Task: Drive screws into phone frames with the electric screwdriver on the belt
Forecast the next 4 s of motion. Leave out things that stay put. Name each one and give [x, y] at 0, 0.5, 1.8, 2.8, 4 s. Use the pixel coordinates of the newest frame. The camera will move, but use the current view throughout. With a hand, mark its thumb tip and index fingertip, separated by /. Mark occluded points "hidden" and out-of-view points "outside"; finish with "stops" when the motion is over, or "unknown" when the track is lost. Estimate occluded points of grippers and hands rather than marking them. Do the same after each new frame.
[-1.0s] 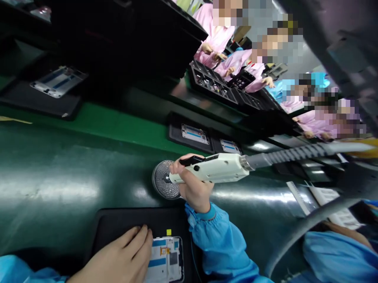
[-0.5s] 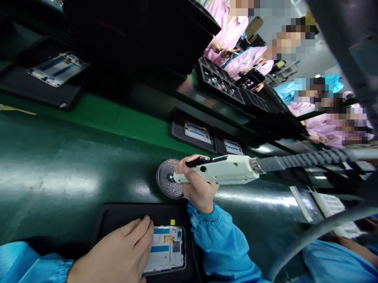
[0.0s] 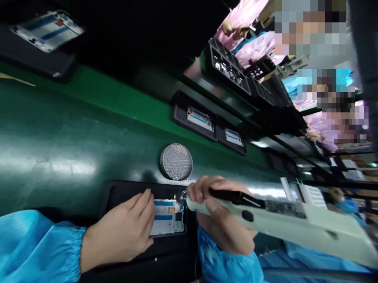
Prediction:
white electric screwdriver: [278, 220] [248, 216] [246, 219] outside hidden
silver phone frame with blue strips: [157, 218] [154, 218] [157, 220] [201, 271] [203, 262]
left hand: [155, 236]/[154, 206] [156, 237]/[157, 206] [158, 233]/[158, 206] [167, 274]/[181, 255] [161, 250]/[180, 232]
right hand: [210, 197]/[221, 185] [192, 204]/[198, 191] [196, 205]/[203, 196] outside unknown

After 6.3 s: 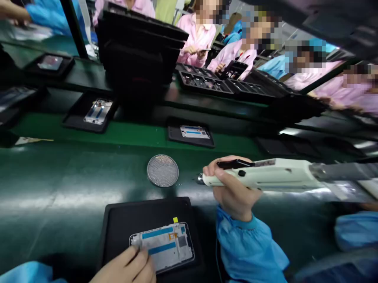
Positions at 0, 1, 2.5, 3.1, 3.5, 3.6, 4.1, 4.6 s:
white electric screwdriver: [263, 175] [180, 153] [197, 206] [196, 208] [196, 210] [196, 211] [237, 196] [344, 197]
silver phone frame with blue strips: hidden [165, 240] [167, 236] [169, 236] [171, 238] [171, 237] [169, 231] [171, 258]
right hand: [215, 167]/[222, 162] [156, 156]/[162, 152] [169, 206]/[169, 194] [167, 207]/[167, 195] [167, 208]/[167, 200] [166, 209]/[166, 201] [194, 189]/[197, 179] [262, 177]/[274, 170]

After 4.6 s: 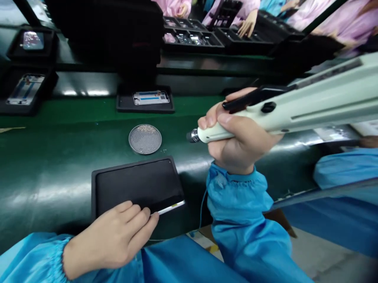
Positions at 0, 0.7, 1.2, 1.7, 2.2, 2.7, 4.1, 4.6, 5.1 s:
white electric screwdriver: [295, 106] [335, 98] [344, 96] [353, 92] [334, 97] [294, 95] [230, 101] [150, 109] [149, 111]
silver phone frame with blue strips: [158, 212] [163, 213] [164, 214] [165, 213] [144, 192] [60, 103] [66, 92] stops
black tray: [138, 195] [138, 195] [138, 195] [138, 195] [141, 196] [51, 106] [40, 98] stops
silver phone frame with blue strips: [151, 97] [151, 97] [151, 97] [151, 97] [151, 97] [151, 97] hidden [150, 199] [150, 199]
left hand: [142, 225]/[156, 214] [144, 224]/[161, 212] [145, 224]/[163, 212] [146, 221]/[168, 208] [125, 170]/[123, 171] [28, 102]/[18, 96] unknown
right hand: [222, 112]/[234, 101] [236, 104]/[244, 98] [243, 97]/[241, 96] [236, 105]/[243, 95] [234, 104]/[248, 95] [233, 94]/[243, 92] [193, 104]/[202, 94] [129, 117]/[131, 110] [128, 120]/[132, 114]

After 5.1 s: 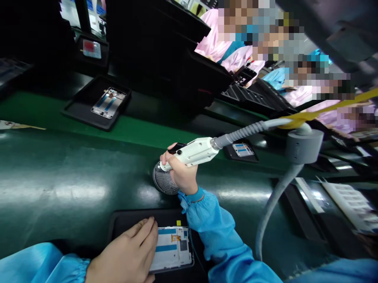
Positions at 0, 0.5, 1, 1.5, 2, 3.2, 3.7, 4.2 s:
white electric screwdriver: [192, 154] [222, 161] [237, 245] [232, 242] [236, 246] [249, 261] [233, 247] [230, 245]
left hand: [160, 273]/[158, 235] [160, 273]/[158, 234] [160, 270]/[158, 231] [160, 270]/[158, 232] [160, 271]/[158, 232] [165, 241]/[152, 241] [162, 239]/[152, 242] [161, 240]/[153, 242]
right hand: [166, 154]/[170, 148] [183, 159]/[188, 150] [191, 231]/[194, 216] [187, 228]/[190, 215] [189, 229]/[193, 216] [197, 239]/[200, 225] [188, 229]/[190, 218] [186, 230]/[189, 218]

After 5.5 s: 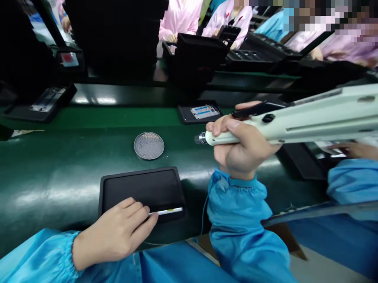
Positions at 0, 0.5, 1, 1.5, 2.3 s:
white electric screwdriver: [295, 120] [340, 118] [342, 117] [332, 116] [322, 115]
silver phone frame with blue strips: [157, 213] [154, 211] [154, 209] [154, 208] [141, 198]
left hand: [145, 222]/[157, 215] [140, 219]/[156, 212] [138, 214]/[159, 209] [138, 215]/[163, 207] [125, 177]/[124, 179]
right hand: [230, 121]/[243, 115] [252, 119]/[270, 113] [251, 115]/[265, 110] [249, 114]/[256, 112] [245, 112]/[256, 107]

